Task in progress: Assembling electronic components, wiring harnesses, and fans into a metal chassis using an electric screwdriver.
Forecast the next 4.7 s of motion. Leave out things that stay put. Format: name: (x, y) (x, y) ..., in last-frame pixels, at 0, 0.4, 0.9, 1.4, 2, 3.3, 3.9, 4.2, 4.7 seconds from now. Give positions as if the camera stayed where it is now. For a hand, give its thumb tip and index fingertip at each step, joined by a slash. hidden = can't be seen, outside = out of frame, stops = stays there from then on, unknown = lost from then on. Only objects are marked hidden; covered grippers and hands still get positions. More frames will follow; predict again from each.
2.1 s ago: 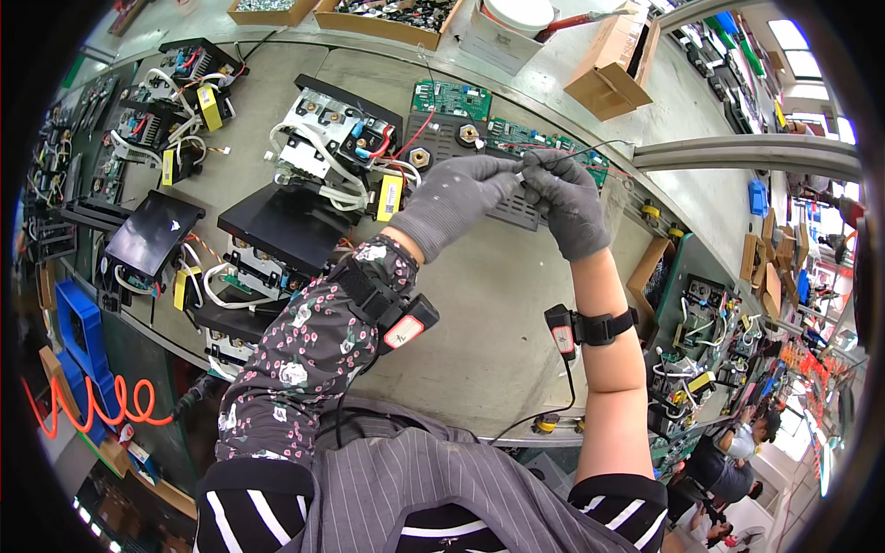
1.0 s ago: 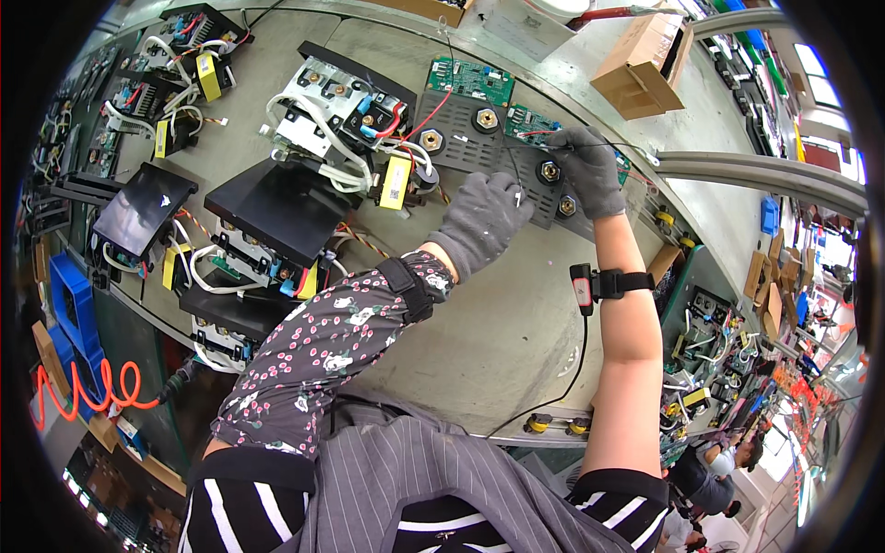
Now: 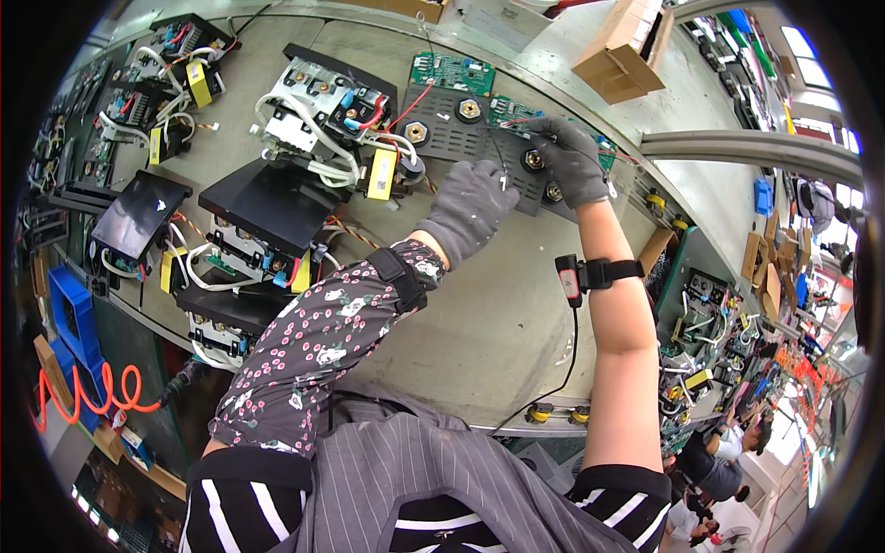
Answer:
thin black wire with ring terminal: (586, 155) (604, 201) (591, 192) (586, 196) hidden (617, 141) (612, 144) (610, 138) (606, 129)
left hand: (497, 206)/(502, 197) (527, 255)/(534, 237) (566, 249)/(561, 250) (522, 267)/(520, 276) (482, 280)/(483, 285) (484, 272)/(484, 279) (474, 273)/(477, 277) (476, 277)/(481, 279) (481, 269)/(482, 275)
right hand: (536, 142)/(533, 127) (618, 186)/(602, 176) (586, 244)/(566, 220) (589, 222)/(586, 213) (591, 162)/(597, 156) (590, 164)/(596, 164) (589, 152)/(588, 153) (591, 166)/(591, 157) (589, 161)/(591, 159)

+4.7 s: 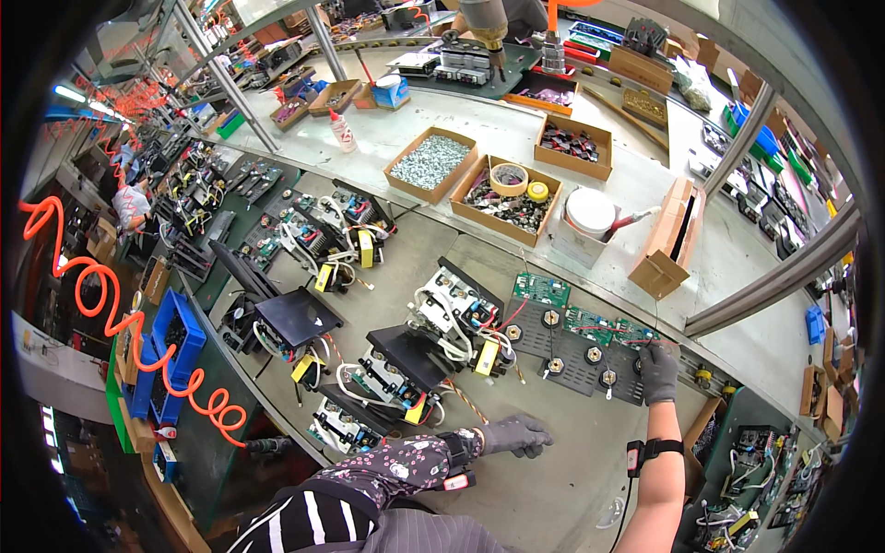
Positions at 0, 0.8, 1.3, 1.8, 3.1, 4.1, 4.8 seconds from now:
large beige work pallet: (436, 357) (436, 357) (436, 357) (436, 357) (436, 357) (416, 429) (387, 440)
left hand: (547, 438)/(548, 444) (596, 395)/(610, 385) (592, 396)/(600, 389) (592, 395)/(599, 391) (543, 452)/(558, 440) (437, 482)/(443, 476) (436, 483)/(442, 479)
right hand: (643, 351)/(646, 349) (643, 348)/(644, 345) (642, 351)/(643, 347) (639, 352)/(640, 350) (645, 430)/(650, 420) (598, 524)/(601, 524) (605, 518)/(605, 518)

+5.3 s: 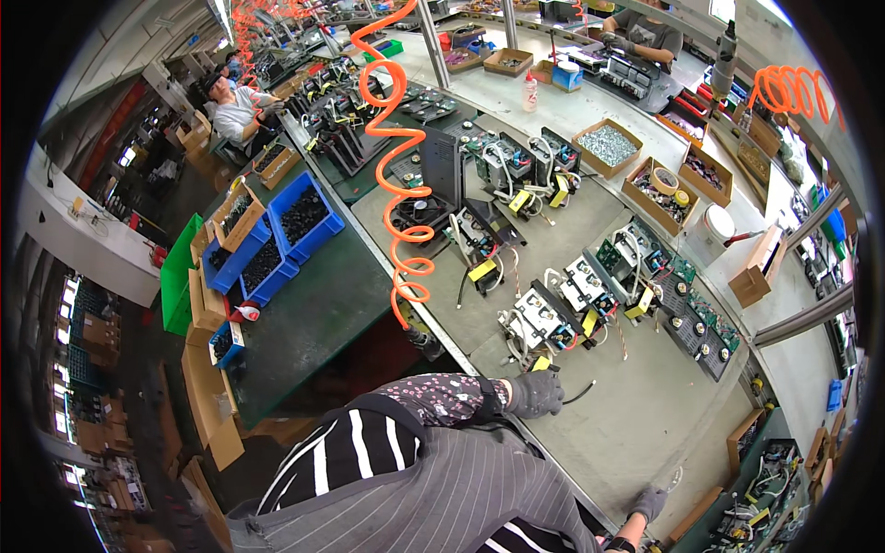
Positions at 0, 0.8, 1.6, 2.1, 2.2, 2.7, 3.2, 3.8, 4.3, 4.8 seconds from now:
large beige work pallet: (581, 339) (574, 327) (574, 324) (581, 332) (576, 332) (581, 322) (565, 298) (533, 258) (492, 241) (492, 241)
large dark green work pallet: (754, 498) (754, 498) (754, 498) (754, 498) (754, 498) (754, 498) (754, 498) (754, 498) (754, 498) (734, 514)
left hand: (546, 411)/(551, 411) (548, 411)/(549, 408) (550, 409)/(550, 406) (547, 396)/(545, 394) (546, 395)/(544, 392) (566, 420)/(567, 413) (563, 409)/(563, 401) (528, 384)/(540, 360) (488, 355)/(500, 323) (490, 353)/(496, 321)
right hand: (650, 489)/(652, 492) (659, 477)/(663, 477) (654, 474)/(656, 477) (648, 473)/(647, 478) (644, 472)/(644, 480) (626, 455)/(626, 457) (613, 417)/(611, 419) (590, 398)/(595, 383) (680, 522)/(696, 530) (677, 524)/(685, 530)

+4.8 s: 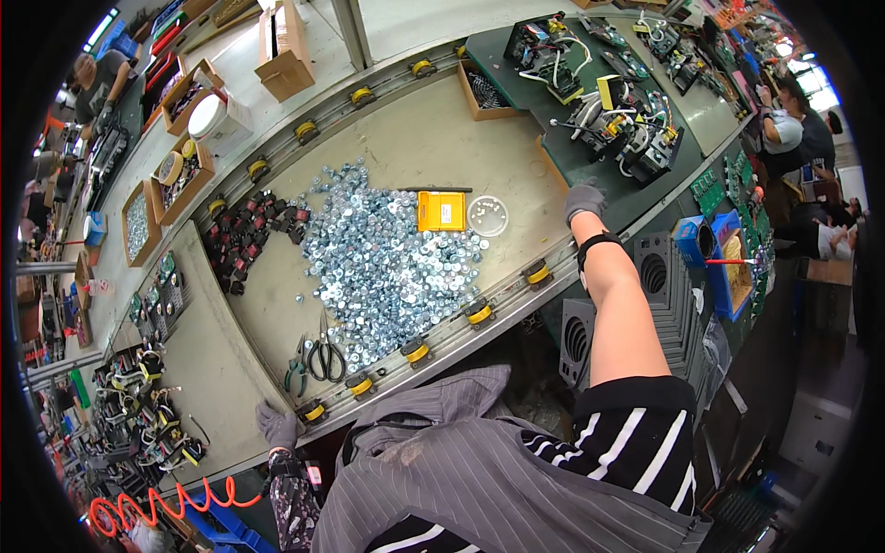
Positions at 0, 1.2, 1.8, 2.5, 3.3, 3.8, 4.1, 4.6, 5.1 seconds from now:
large dark green work pallet: (588, 118) (424, 203) (359, 242) (328, 251) stops
black chassis assembly with yellow transformer and wires: (632, 138) (632, 138) (632, 138) (632, 138) (406, 307) (419, 265) (415, 257) (431, 259) (417, 263)
vented panel with green circuit board: hidden (469, 188) (469, 188) (362, 247) (341, 268) stops
left hand: (288, 415)/(261, 402) (300, 414)/(271, 393) (297, 419)/(273, 396) (320, 387)/(282, 348) (360, 403)/(326, 359) (327, 393)/(300, 356) (322, 369)/(313, 351) (344, 391)/(328, 371) (349, 427)/(344, 416)
right hand: (579, 192)/(594, 178) (371, 348)/(381, 336) (339, 396)/(321, 363) (418, 247)/(424, 258) (430, 299)/(435, 319) (393, 363)/(376, 341) (369, 340)/(363, 332) (362, 335)/(358, 335) (365, 331)/(358, 335)

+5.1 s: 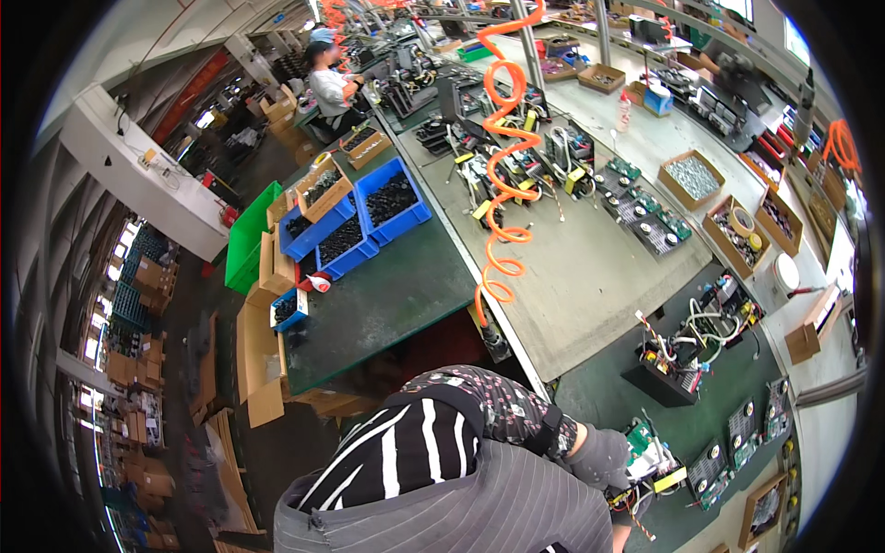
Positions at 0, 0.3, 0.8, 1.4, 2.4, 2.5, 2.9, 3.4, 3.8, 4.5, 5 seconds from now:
black chassis assembly with yellow transformer and wires: (647, 467) (619, 471) (632, 458) (608, 434) (628, 469) (630, 470) (617, 426) (619, 423) (624, 424) (623, 427) (592, 413)
left hand: (599, 483)/(606, 477) (625, 435)/(632, 395) (613, 441)/(631, 418) (574, 410)/(585, 391) (640, 439)/(645, 432) (640, 440)/(645, 431) (638, 400)/(649, 395) (639, 396)/(647, 389) (639, 397)/(649, 390) (642, 400)/(647, 392) (632, 386)/(638, 378)
right hand: (641, 465)/(630, 452) (645, 473)/(632, 458) (668, 453)/(664, 441) (638, 410)/(641, 397) (655, 473)/(664, 458) (659, 473)/(666, 455) (644, 444)/(655, 426) (638, 453)/(653, 435) (655, 426)/(659, 422) (646, 441)/(650, 440) (614, 429)/(622, 431)

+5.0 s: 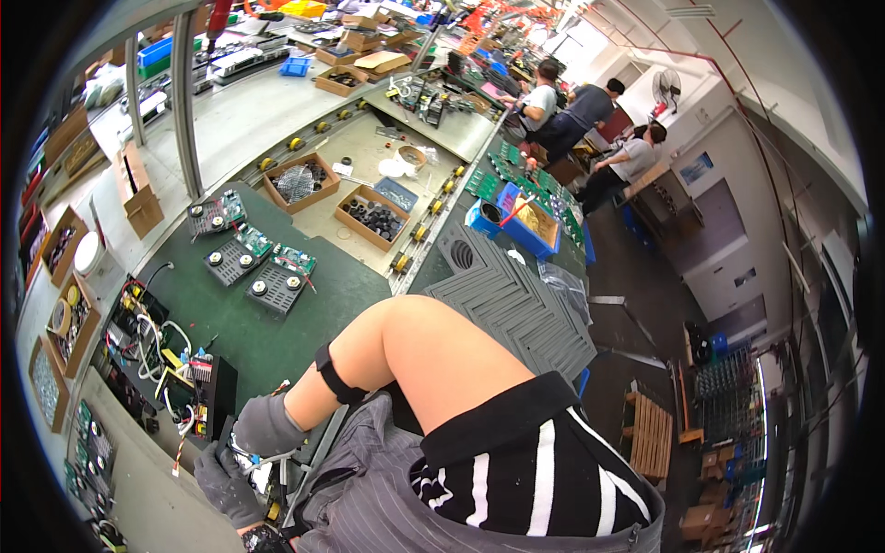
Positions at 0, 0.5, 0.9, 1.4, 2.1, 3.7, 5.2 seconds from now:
black chassis assembly with yellow transformer and wires: (270, 477) (262, 479) (265, 467) (266, 460) (270, 473) (261, 454) (259, 457)
left hand: (224, 455)/(214, 448) (218, 451)/(211, 445) (219, 456)/(204, 441) (218, 447)/(204, 432) (217, 446)/(207, 437) (229, 449)/(220, 435) (237, 457)/(222, 442)
right hand: (269, 452)/(266, 440) (253, 450)/(239, 443) (249, 468)/(235, 461) (234, 468)/(225, 457) (207, 432)/(211, 446) (245, 431)/(252, 412) (237, 340)/(264, 375)

